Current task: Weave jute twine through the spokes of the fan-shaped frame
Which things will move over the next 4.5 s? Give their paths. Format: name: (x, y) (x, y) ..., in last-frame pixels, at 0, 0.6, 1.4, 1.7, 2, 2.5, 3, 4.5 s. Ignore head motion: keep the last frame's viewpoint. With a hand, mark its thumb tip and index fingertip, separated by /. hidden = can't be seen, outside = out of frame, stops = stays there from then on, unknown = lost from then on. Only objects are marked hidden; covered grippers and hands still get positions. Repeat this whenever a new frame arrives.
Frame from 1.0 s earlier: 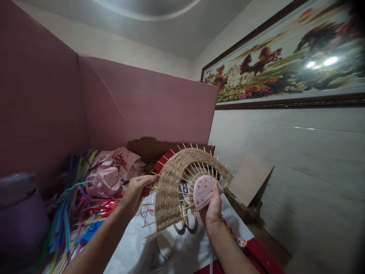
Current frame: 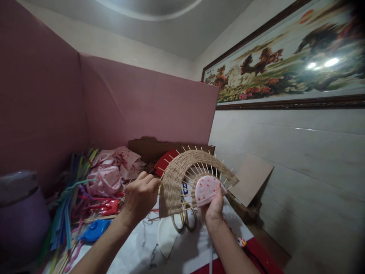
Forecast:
fan-shaped woven frame with spokes and pink centre: (191, 172) (194, 171) (196, 171) (198, 171) (198, 171) (202, 170) stops
jute twine strand: (160, 180) (161, 181) (163, 183) (163, 183) (163, 184) (166, 185) stops
left hand: (159, 182)/(159, 186) (161, 183)/(161, 191) (165, 184)/(168, 188) (165, 184)/(167, 188) (162, 188)/(167, 188) (165, 186)/(164, 191) (165, 185)/(163, 194) (166, 187)/(166, 191)
right hand: (219, 184)/(209, 179) (219, 184)/(209, 180) (220, 185)/(211, 180) (223, 185)/(213, 180) (224, 185)/(214, 181) (227, 187)/(217, 182) stops

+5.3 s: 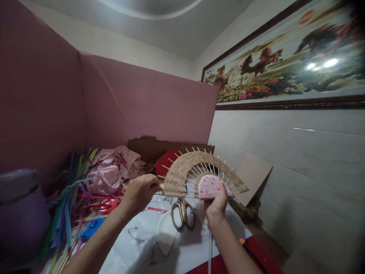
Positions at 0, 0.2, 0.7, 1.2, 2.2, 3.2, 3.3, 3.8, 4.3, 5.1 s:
fan-shaped woven frame with spokes and pink centre: (201, 169) (200, 169) (198, 169) (193, 172) (187, 173) (181, 181) (180, 181) (177, 185) (176, 186) (175, 188)
jute twine strand: (161, 187) (162, 182) (162, 181) (160, 180) (158, 180) (154, 181) (153, 182) (150, 181) stops
left hand: (160, 186)/(158, 189) (162, 182)/(158, 185) (163, 181)/(161, 185) (159, 182)/(157, 185) (158, 185)/(158, 186) (153, 181)/(151, 183) (153, 182)/(150, 184) (149, 182)/(147, 184) stops
right hand: (222, 183)/(215, 180) (221, 184)/(216, 182) (219, 184)/(214, 182) (214, 183)/(210, 181) (212, 182)/(207, 180) (205, 183)/(200, 180) (204, 183)/(199, 180) (202, 182)/(197, 180) stops

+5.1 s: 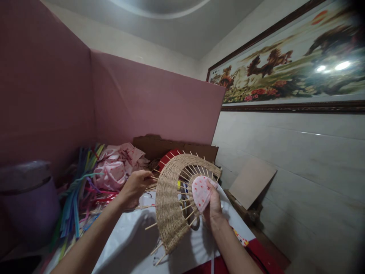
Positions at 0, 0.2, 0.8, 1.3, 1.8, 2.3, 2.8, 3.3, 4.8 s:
fan-shaped woven frame with spokes and pink centre: (180, 186) (179, 187) (177, 190) (175, 192) (174, 194) (175, 194) (175, 194) (175, 195) (171, 204)
left hand: (155, 180)/(153, 183) (152, 178)/(151, 179) (153, 175)/(150, 177) (151, 175)/(148, 177) (152, 180)/(148, 183) (153, 182)/(149, 185) (153, 182)/(150, 185) (155, 182)/(152, 186) (149, 177)/(149, 179)
right hand: (207, 182)/(201, 179) (205, 182)/(199, 180) (203, 183)/(198, 182) (202, 183)/(196, 181) (202, 183)/(195, 182) (202, 185)/(196, 182) (202, 185)/(196, 183) (202, 184)/(194, 183) (196, 186)/(190, 186)

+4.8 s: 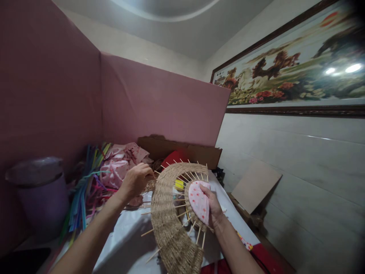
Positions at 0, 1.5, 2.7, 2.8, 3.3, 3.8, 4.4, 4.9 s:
fan-shaped woven frame with spokes and pink centre: (173, 204) (177, 205) (177, 204) (177, 204) (177, 200) (179, 199) (172, 192) (168, 205)
jute twine strand: (155, 177) (158, 178) (159, 175) (159, 175) (161, 173) hidden hidden hidden
left hand: (153, 176)/(153, 179) (161, 182)/(164, 179) (164, 175)/(160, 175) (164, 175)/(160, 176) (161, 175)/(168, 171) (169, 175)/(173, 164) (166, 168)/(168, 160) unknown
right hand: (199, 187)/(193, 187) (202, 189)/(195, 188) (202, 188)/(195, 187) (202, 188)/(195, 187) (205, 187)/(197, 185) (205, 185)/(198, 184) (204, 184)/(197, 184) (183, 183)/(178, 192)

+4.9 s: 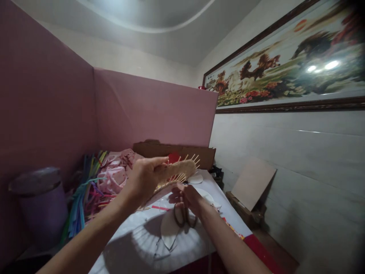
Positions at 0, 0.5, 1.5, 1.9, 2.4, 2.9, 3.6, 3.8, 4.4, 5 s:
fan-shaped woven frame with spokes and pink centre: (162, 203) (157, 219) (162, 234) (163, 234) (164, 234) (166, 231) (170, 217) (170, 216) (167, 224) (168, 225)
right hand: (176, 183)/(173, 192) (190, 213)/(185, 219) (199, 242)/(199, 252) (202, 240)/(199, 244) (200, 243)/(202, 250) (200, 240)/(202, 243) (201, 220)/(198, 221) (199, 222)/(195, 218) (200, 233)/(197, 229) (200, 234)/(198, 234)

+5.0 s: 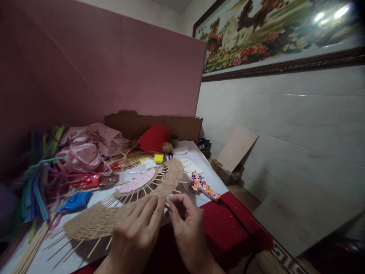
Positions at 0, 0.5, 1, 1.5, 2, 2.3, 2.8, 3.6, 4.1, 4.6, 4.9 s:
right hand: (169, 204)/(168, 204) (171, 208)/(168, 204) (173, 209)/(170, 202) (172, 207)/(169, 201) (171, 206)/(169, 201) (171, 207)/(167, 206) (175, 206)/(171, 203) (176, 207)/(171, 201) (172, 206)/(166, 203) (173, 205)/(168, 206) (188, 203)/(182, 203)

